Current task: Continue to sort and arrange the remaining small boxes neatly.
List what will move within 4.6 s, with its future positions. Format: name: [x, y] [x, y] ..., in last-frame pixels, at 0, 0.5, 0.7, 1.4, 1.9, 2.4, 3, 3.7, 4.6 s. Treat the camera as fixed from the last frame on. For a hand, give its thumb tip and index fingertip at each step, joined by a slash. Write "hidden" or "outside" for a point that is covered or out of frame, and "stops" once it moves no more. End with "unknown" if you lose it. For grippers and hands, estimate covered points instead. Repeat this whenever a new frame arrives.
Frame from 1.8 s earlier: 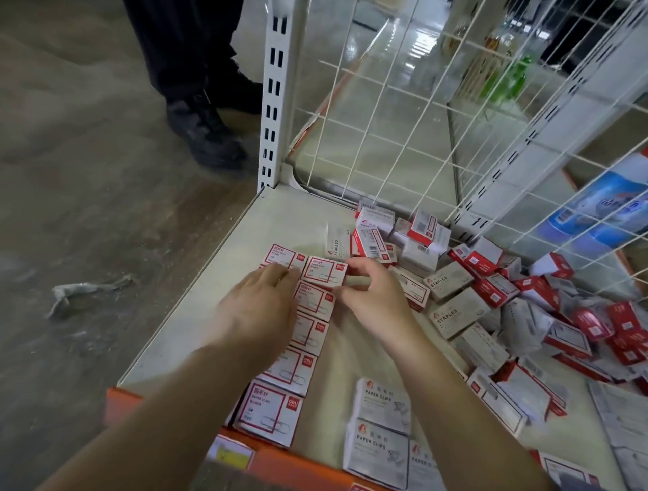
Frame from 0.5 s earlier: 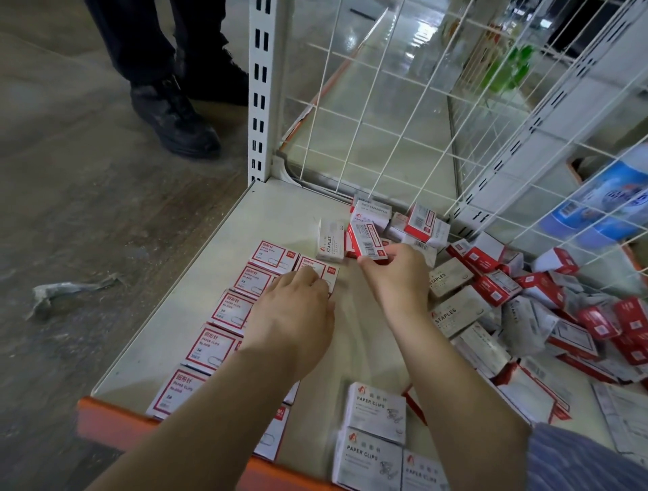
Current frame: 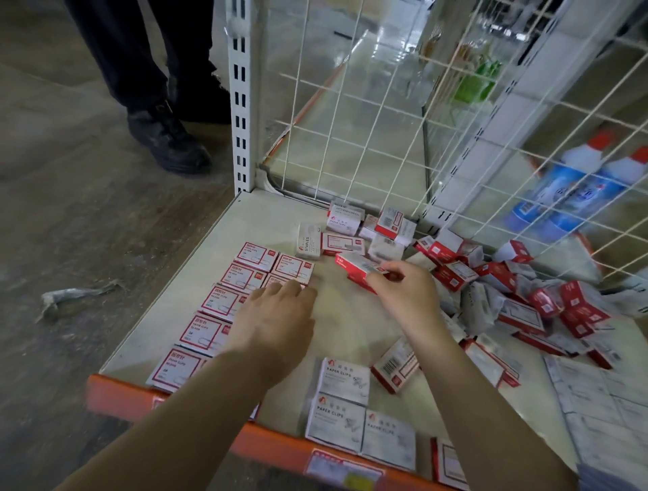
red and white staple box: [357, 267] [418, 348] [445, 371] [453, 406] [492, 390] [514, 413] [492, 446] [482, 433] [483, 436]
left hand: [320, 301]/[323, 270] [395, 331]/[406, 290] [433, 340]/[433, 312] [418, 365]/[417, 364] [441, 379]/[435, 348] [456, 395]/[453, 382] [446, 394]/[445, 374] [461, 413]/[459, 385] [475, 421]/[476, 382]
right hand: [369, 270]/[373, 260] [430, 342]/[428, 337] [456, 359]/[457, 359] [461, 412]/[471, 362] [486, 407]/[504, 367] [507, 423]/[538, 394] [490, 439]/[498, 422] [481, 431]/[471, 392] [503, 431]/[491, 401]

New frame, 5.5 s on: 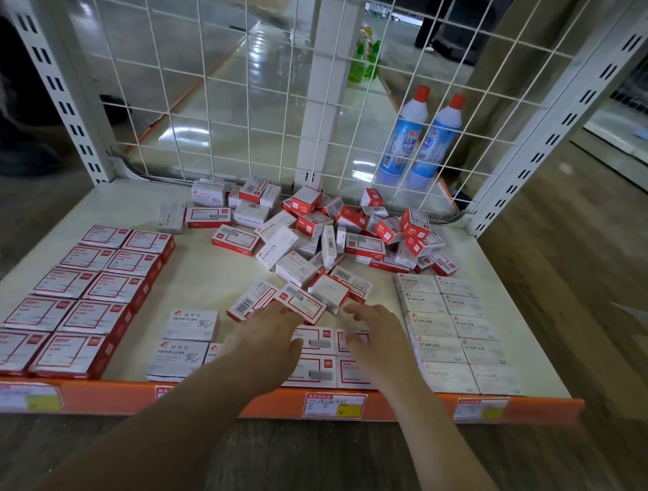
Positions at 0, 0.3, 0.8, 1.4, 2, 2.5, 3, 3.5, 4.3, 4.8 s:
red and white paper clip box: [329, 293] [330, 292] [340, 296] [329, 304] [325, 310] [333, 312] [321, 305] [312, 301] [210, 271] [168, 225]
left hand: [309, 326]/[314, 298] [307, 318]/[316, 300] [294, 314]/[300, 297] [316, 306]/[322, 279] [311, 306]/[309, 309] [322, 320]/[317, 292] [304, 312]/[306, 289] [296, 310]/[298, 284] [130, 287]/[142, 271] [130, 243]/[131, 212]
right hand: [345, 320]/[338, 298] [336, 300]/[345, 278] [347, 296]/[353, 282] [350, 287]/[336, 301] [348, 295]/[337, 288] [353, 295]/[346, 282] [330, 325]/[332, 286] [323, 319]/[323, 278] [227, 280]/[228, 261] [186, 236]/[188, 218]

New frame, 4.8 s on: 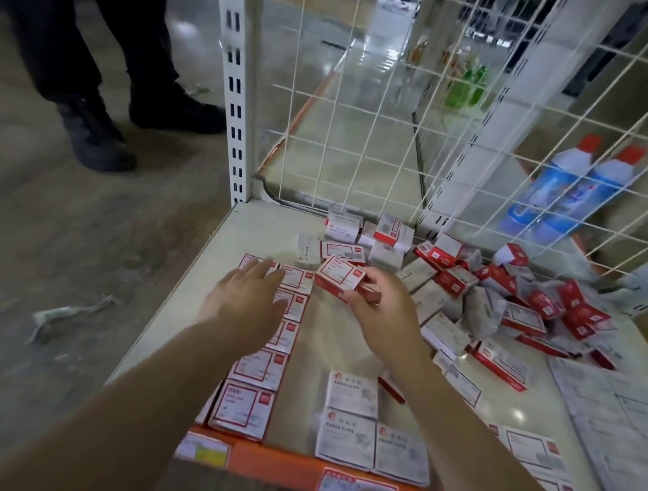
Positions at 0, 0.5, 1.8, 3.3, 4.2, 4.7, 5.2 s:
red and white paper clip box: [339, 276] [297, 247] [270, 249] stops
white staples box: [309, 249] [309, 249] [309, 249] [309, 249] [307, 247] [316, 242] [355, 258]
left hand: [290, 285]/[288, 248] [290, 271]/[295, 252] [280, 277]/[291, 257] [295, 278]/[301, 273] [298, 276]/[298, 273] [297, 280]/[298, 271] [310, 294]/[313, 278]
right hand: [345, 286]/[346, 264] [302, 252]/[311, 229] [283, 252]/[278, 236] [298, 258]/[314, 230] [311, 270]/[302, 222] [311, 263]/[319, 218] [352, 287]/[357, 239]

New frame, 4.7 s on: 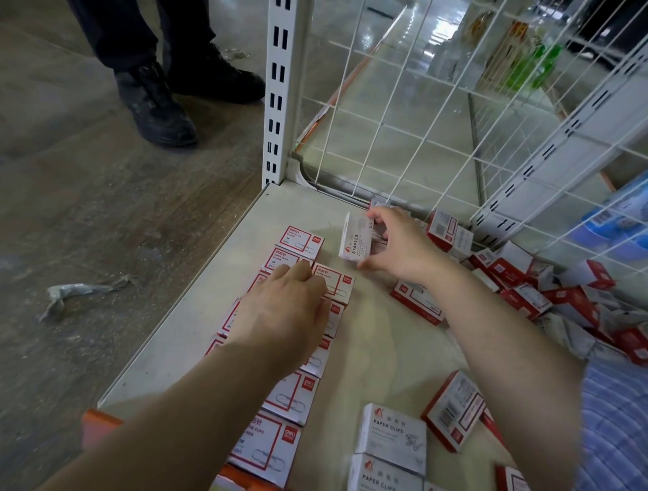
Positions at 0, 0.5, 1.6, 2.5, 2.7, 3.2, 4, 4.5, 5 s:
white staples box: [356, 238] [406, 265] [525, 452] [573, 466] [555, 464] [566, 488] outside outside outside
left hand: [335, 286]/[335, 274] [351, 307]/[354, 285] [503, 426]/[489, 422] [527, 454]/[517, 443] [505, 444]/[500, 434] [510, 474]/[518, 452] [513, 484]/[510, 444] outside outside
right hand: [350, 263]/[362, 210] [400, 301]/[410, 242] outside/[559, 399] [620, 476]/[620, 444] outside/[584, 435] outside/[604, 451] outside outside outside

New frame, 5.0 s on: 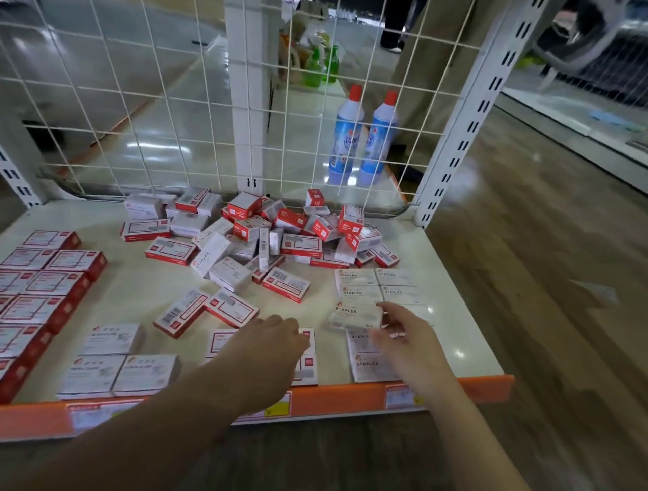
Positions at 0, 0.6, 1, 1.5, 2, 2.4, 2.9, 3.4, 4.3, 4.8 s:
white staples box: [356, 316] [373, 287] [377, 267] [404, 260] [415, 258] [408, 252] [395, 243] [394, 250] [389, 255] [389, 257]
left hand: [302, 358]/[317, 327] [291, 339]/[306, 313] [303, 284]/[313, 268] [339, 290]/[348, 275] [374, 287]/[378, 274] [380, 286]/[382, 275] [383, 277]/[377, 264] [388, 280]/[377, 251] [391, 281]/[386, 264] [391, 277]/[388, 262]
right hand: [368, 324]/[370, 299] [378, 297]/[379, 282] [389, 276]/[393, 261] [414, 269]/[423, 259] [425, 263]/[428, 256] [415, 260]/[415, 259] [400, 253]/[405, 257] [399, 258]/[405, 264] [404, 256]/[398, 247] [392, 262]/[384, 251]

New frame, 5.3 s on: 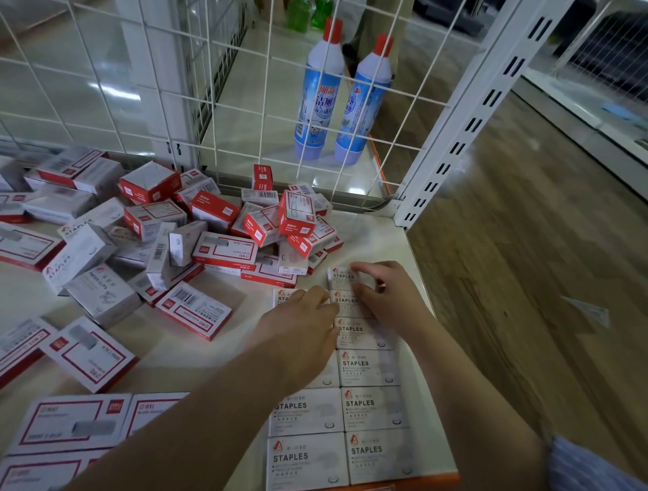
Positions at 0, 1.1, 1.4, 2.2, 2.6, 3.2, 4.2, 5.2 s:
red and white paper clip box: [298, 213] [298, 213] [298, 213] [288, 211] [227, 274] [210, 311] [162, 302] outside
left hand: [348, 312]/[350, 287] [341, 317]/[349, 284] [308, 302]/[315, 287] [199, 282]/[217, 265] [182, 288]/[206, 275] [195, 318]/[194, 308] [76, 322]/[91, 280] outside
right hand: [354, 280]/[348, 260] [355, 285]/[350, 257] [342, 257]/[343, 239] [286, 219]/[292, 217] [242, 301]/[238, 260] [242, 326]/[226, 271] [184, 327]/[180, 289] outside

